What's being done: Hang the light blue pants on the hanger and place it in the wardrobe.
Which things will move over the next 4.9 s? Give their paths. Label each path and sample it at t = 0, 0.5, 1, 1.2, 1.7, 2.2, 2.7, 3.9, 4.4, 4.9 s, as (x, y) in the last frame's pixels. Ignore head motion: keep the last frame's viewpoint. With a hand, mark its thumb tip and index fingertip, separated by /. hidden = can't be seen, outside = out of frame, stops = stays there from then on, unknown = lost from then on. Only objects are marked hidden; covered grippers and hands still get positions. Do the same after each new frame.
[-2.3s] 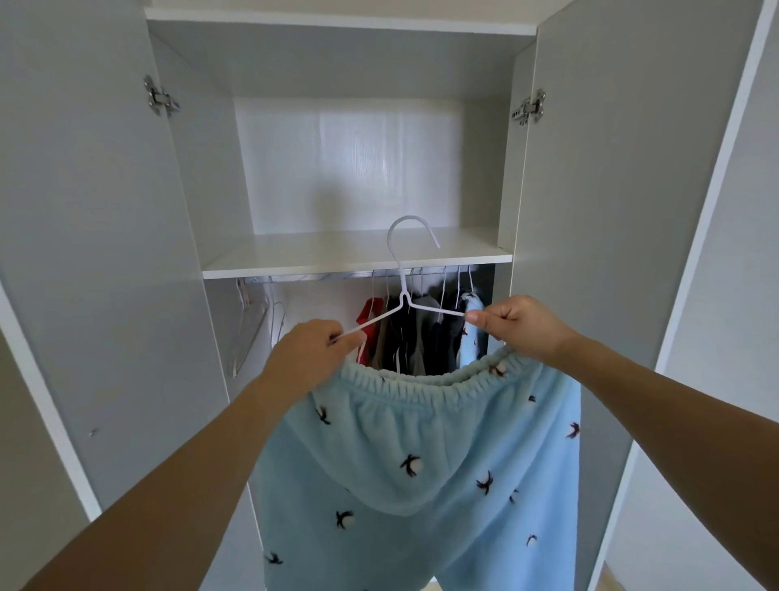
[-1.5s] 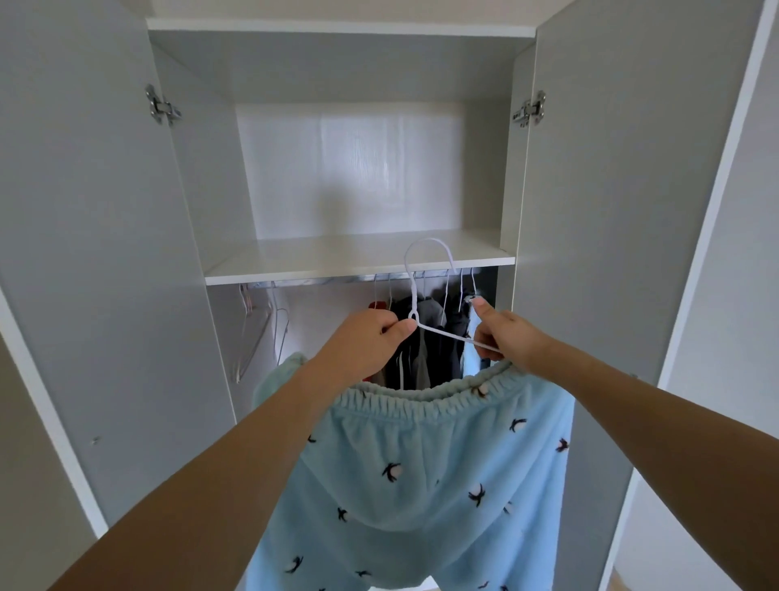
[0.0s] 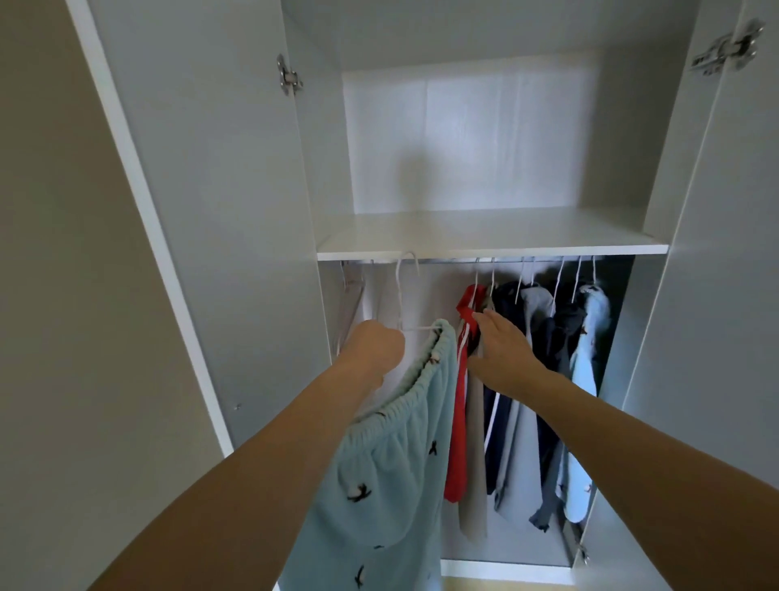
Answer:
light blue penguin-print pants: (380, 475) (376, 467) (403, 421) (411, 417) (425, 391) (437, 383) (442, 396) (430, 417) stops
white wire hanger: (403, 327) (390, 322) (404, 300) (412, 305) (433, 286) (446, 280) (451, 289) (445, 291) stops
white wire hanger: (369, 299) (369, 299) (369, 299) (369, 299) (369, 299) (369, 299) (369, 299) (371, 314) (385, 315) (380, 310)
left hand: (390, 338)/(397, 342) (393, 342)/(391, 343) (402, 319)/(408, 321) (412, 320)/(417, 323) (434, 296)/(438, 301) (448, 288)/(452, 292) (452, 295)/(454, 299) (372, 323)/(375, 330) (380, 317)/(390, 315) (380, 316)/(386, 318)
right hand: (467, 357)/(476, 309) (449, 354)/(457, 314) (443, 327)/(448, 300) (446, 327)/(451, 301) (452, 313)/(460, 296) (456, 311)/(465, 291) (457, 307)/(465, 295) (414, 316)/(421, 302) (413, 317)/(420, 303) (419, 321)/(428, 307)

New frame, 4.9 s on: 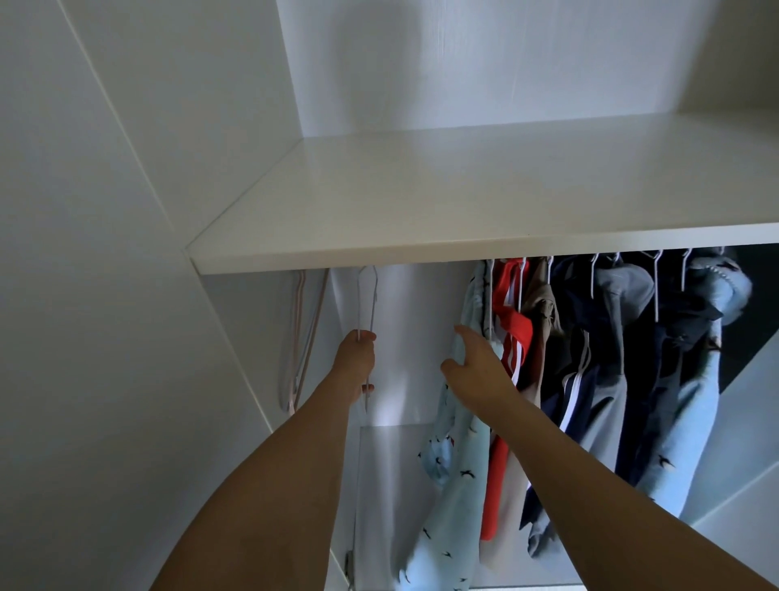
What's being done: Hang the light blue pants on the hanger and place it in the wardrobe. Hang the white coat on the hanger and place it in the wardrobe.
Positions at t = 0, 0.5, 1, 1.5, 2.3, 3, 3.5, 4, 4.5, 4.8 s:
white wire hanger: (366, 327) (352, 306) hidden hidden hidden hidden hidden hidden hidden hidden
left hand: (367, 339)/(378, 336) (392, 354)/(361, 336) (745, 555)/(716, 500) unknown
right hand: (447, 361)/(459, 325) (535, 397)/(527, 361) outside unknown

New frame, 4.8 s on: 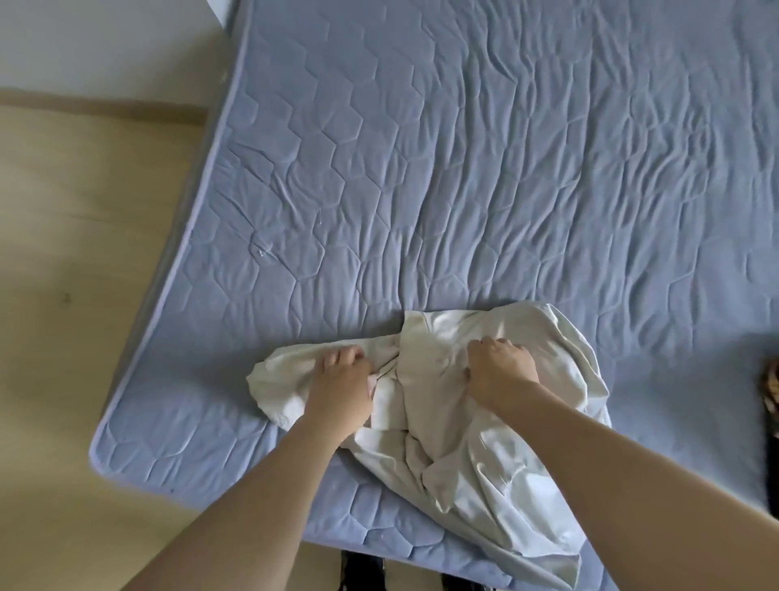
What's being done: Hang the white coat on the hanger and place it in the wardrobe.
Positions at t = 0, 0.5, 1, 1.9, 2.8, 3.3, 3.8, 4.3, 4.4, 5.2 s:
white coat with dark lettering: (450, 414) (472, 447) (519, 479) hidden hidden hidden hidden hidden hidden hidden
left hand: (365, 376)/(368, 368) (320, 422)/(312, 388) (491, 405)/(496, 403) unknown
right hand: (472, 364)/(472, 349) (629, 355)/(594, 342) outside unknown

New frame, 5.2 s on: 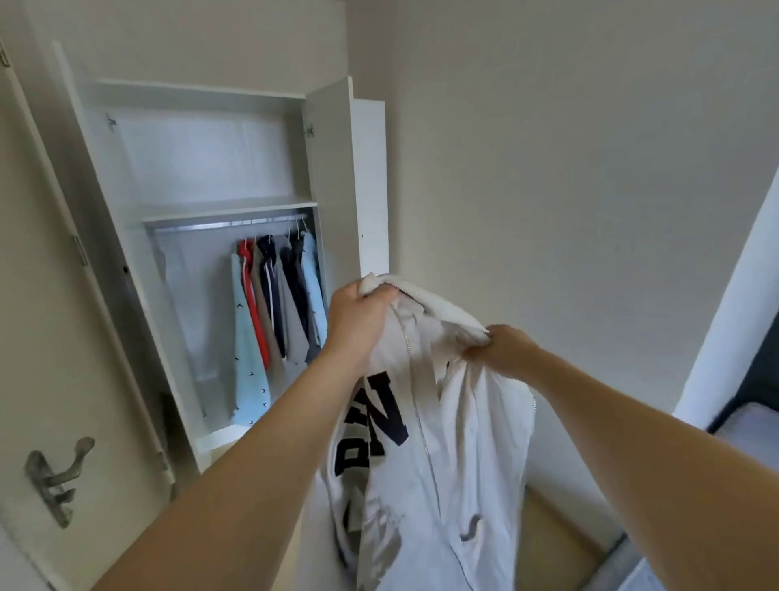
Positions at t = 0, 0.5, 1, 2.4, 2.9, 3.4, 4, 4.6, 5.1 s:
white wire hanger: hidden hidden hidden (180, 243) (181, 256) (183, 252) (178, 247) (216, 232) (241, 218)
white coat with dark lettering: (420, 445) (307, 344) (267, 297) (229, 246) (218, 247) (216, 243) (229, 259) (265, 271) (295, 264)
left hand: (393, 289)/(394, 295) (292, 250)/(290, 254) (251, 239)/(251, 245) (191, 253)/(188, 258) (187, 266)/(185, 269) (188, 258)/(193, 260) (181, 249)/(182, 261) (203, 240)/(201, 248) (221, 225)/(208, 227)
right hand: (464, 355)/(478, 356) (345, 256)/(340, 270) (281, 245)/(281, 239) (218, 219)/(221, 226) (207, 227)/(209, 229) (205, 226)/(209, 226) (219, 235)/(222, 242) (254, 234)/(258, 237) (280, 215)/(283, 220)

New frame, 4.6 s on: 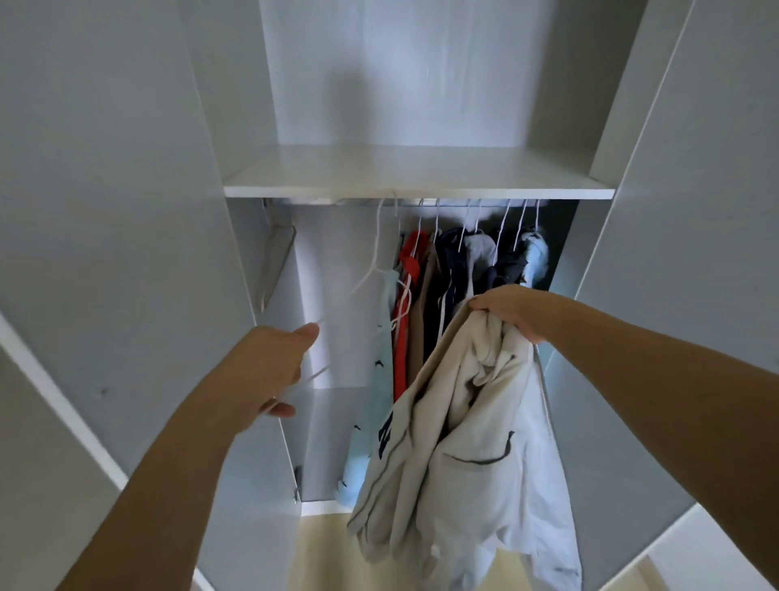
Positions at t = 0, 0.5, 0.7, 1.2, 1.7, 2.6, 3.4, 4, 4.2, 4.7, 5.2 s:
white wire hanger: (359, 311) (487, 391) (502, 349) (527, 302) (481, 257) (491, 253) (590, 229) (558, 172) (529, 182) (496, 212) (396, 304)
white coat with dark lettering: (475, 445) (584, 458) (600, 441) (575, 419) (542, 415) (578, 434) (570, 429) (534, 411) (510, 405) (484, 415) (424, 491)
left hand: (317, 324)/(301, 364) (367, 383)/(281, 455) (390, 338)/(318, 412) (447, 291)/(399, 334) (385, 270)/(347, 319) (511, 426)/(485, 410) (558, 305)/(556, 309) (495, 216)/(472, 236) (464, 211)/(434, 234) (434, 245)/(412, 278) (357, 372)/(348, 414)
right hand: (468, 301)/(477, 314) (574, 258)/(578, 276) (586, 236)/(598, 257) (588, 196)/(590, 207) (542, 171)/(546, 197) (549, 176)/(573, 217) (574, 225)/(642, 269) (561, 157)/(593, 197) (601, 163)/(585, 135) (558, 172)/(568, 207) (430, 236)/(426, 284)

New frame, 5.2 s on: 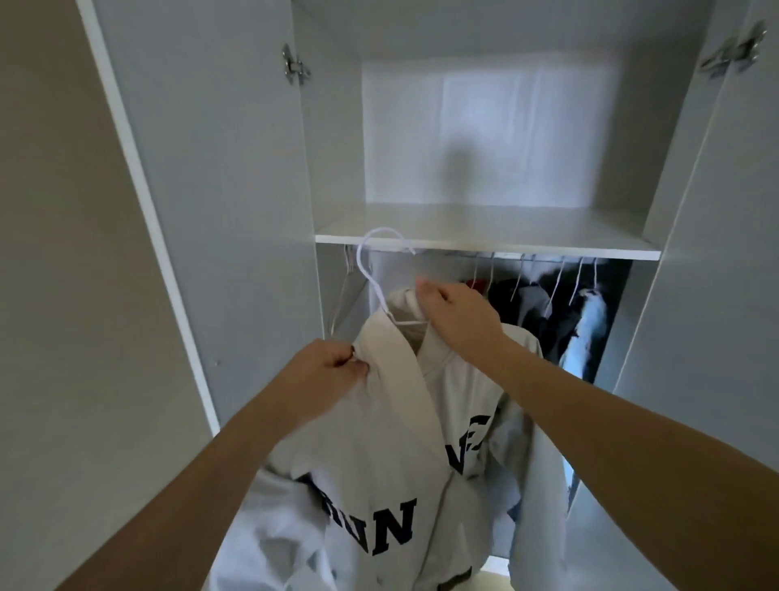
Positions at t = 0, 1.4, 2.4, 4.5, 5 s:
white wire hanger: (392, 320) (368, 296) (402, 271) (422, 274) (422, 275)
white coat with dark lettering: (396, 457) (381, 373) (400, 339) (413, 325) (412, 326)
left hand: (361, 364)/(348, 388) (359, 324)/(363, 334) (392, 297)/(394, 298) (413, 296)/(412, 300) (413, 295)/(409, 299)
right hand: (422, 278)/(424, 313) (383, 297)/(380, 301) (407, 275)/(409, 278) unknown

